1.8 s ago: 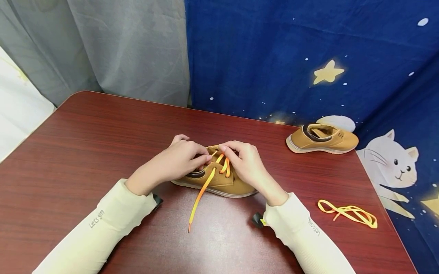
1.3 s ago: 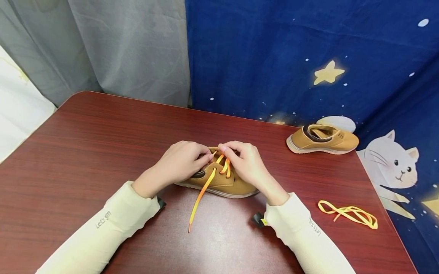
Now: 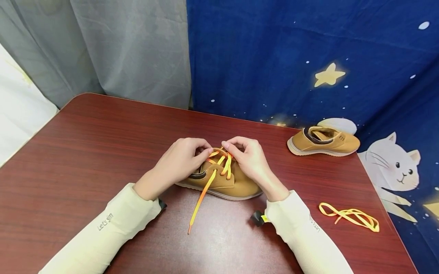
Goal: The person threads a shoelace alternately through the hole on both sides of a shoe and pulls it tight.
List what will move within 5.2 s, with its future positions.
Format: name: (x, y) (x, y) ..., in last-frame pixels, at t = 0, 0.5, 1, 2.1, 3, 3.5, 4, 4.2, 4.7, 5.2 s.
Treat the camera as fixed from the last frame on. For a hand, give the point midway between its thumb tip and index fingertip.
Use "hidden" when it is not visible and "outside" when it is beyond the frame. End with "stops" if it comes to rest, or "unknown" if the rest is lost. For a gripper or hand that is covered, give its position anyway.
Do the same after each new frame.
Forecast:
tan leather shoe: (216, 179) (217, 179) (216, 180) (218, 180) (221, 179) (217, 181) (201, 167) (188, 153) (163, 130) (154, 127)
left hand: (208, 153) (210, 150) (210, 150) (210, 152) (203, 169) (196, 170) (178, 160) (166, 145) (141, 125) (131, 123)
right hand: (219, 145) (223, 140) (216, 148) (239, 129) (233, 178) (231, 183) (216, 173) (207, 159) (181, 139) (170, 136)

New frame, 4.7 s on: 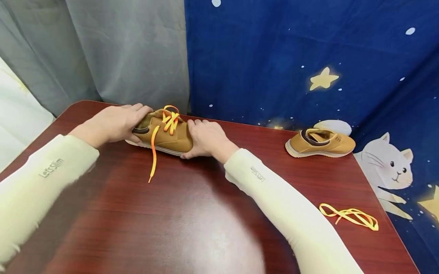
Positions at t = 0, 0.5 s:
tan leather shoe: (163, 135) (155, 131)
left hand: (142, 130) (131, 128)
right hand: (182, 143) (171, 140)

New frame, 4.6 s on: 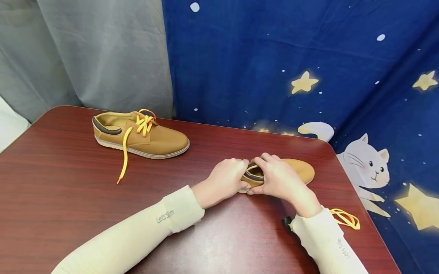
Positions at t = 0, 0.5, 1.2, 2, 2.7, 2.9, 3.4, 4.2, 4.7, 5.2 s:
tan leather shoe: (274, 176) (254, 186) (225, 195) (201, 195) (201, 196) (201, 196) (201, 196) (204, 196) (206, 195) (208, 192)
yellow-orange shoelace: (343, 218) (343, 218) (343, 218) (332, 214) (321, 209) (315, 205) (305, 202) (304, 209) (275, 204) (248, 222)
left hand: (244, 180) (222, 191) (186, 191) (154, 195) (153, 197) (153, 197) (154, 196) (197, 193) (199, 199) (204, 197)
right hand: (246, 180) (232, 190) (249, 194) (326, 208) (316, 208) (306, 201) (292, 192) (281, 195) (263, 193) (232, 202)

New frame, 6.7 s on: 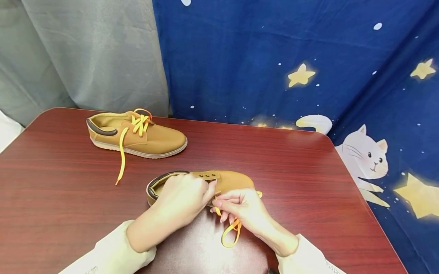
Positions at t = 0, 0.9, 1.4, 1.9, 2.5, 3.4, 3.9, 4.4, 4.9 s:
tan leather shoe: (207, 188) (205, 189) (205, 193) (205, 194) (203, 193) (199, 193) stops
yellow-orange shoelace: (233, 226) (230, 222) (223, 218) (220, 216) (220, 209) (213, 194) (215, 194) (214, 203) (212, 209)
left hand: (203, 193) (208, 195) (212, 183) (216, 190) (211, 172) (203, 120) (207, 115) (214, 151) (220, 170)
right hand: (210, 206) (217, 199) (216, 197) (216, 197) (216, 198) (217, 201) (217, 201) (217, 200) (220, 196)

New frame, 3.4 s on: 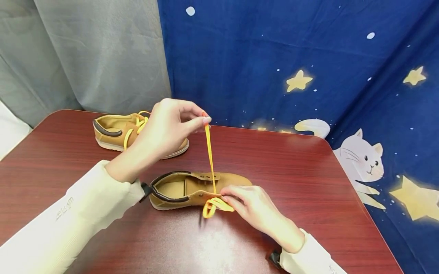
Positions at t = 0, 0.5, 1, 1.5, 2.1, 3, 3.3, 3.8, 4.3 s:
yellow-orange shoelace: (214, 190) (216, 190) (214, 199) (212, 206) (212, 207) (213, 210) stops
left hand: (205, 120) (209, 116) (215, 150) (221, 169) (213, 173) (212, 183) (210, 180) (207, 179) (205, 180)
right hand: (217, 199) (218, 199) (218, 198) (220, 194) (212, 178) (211, 169) (212, 170) (214, 171) (209, 170)

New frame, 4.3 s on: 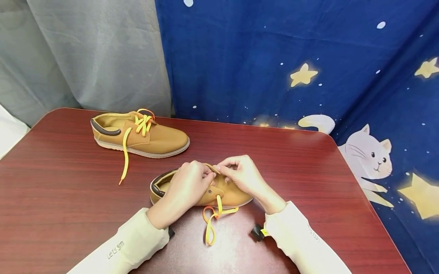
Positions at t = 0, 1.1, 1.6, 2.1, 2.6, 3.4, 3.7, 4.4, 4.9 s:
yellow-orange shoelace: (216, 212) (217, 210) (217, 211) (217, 208) (218, 202) (217, 191) (216, 188) (215, 191) (215, 197)
left hand: (206, 180) (209, 171) (208, 172) (208, 172) (209, 172) (208, 173) (208, 173) (206, 173) (197, 177)
right hand: (211, 170) (214, 159) (212, 163) (214, 151) (220, 133) (227, 107) (233, 97) (234, 105) (228, 135)

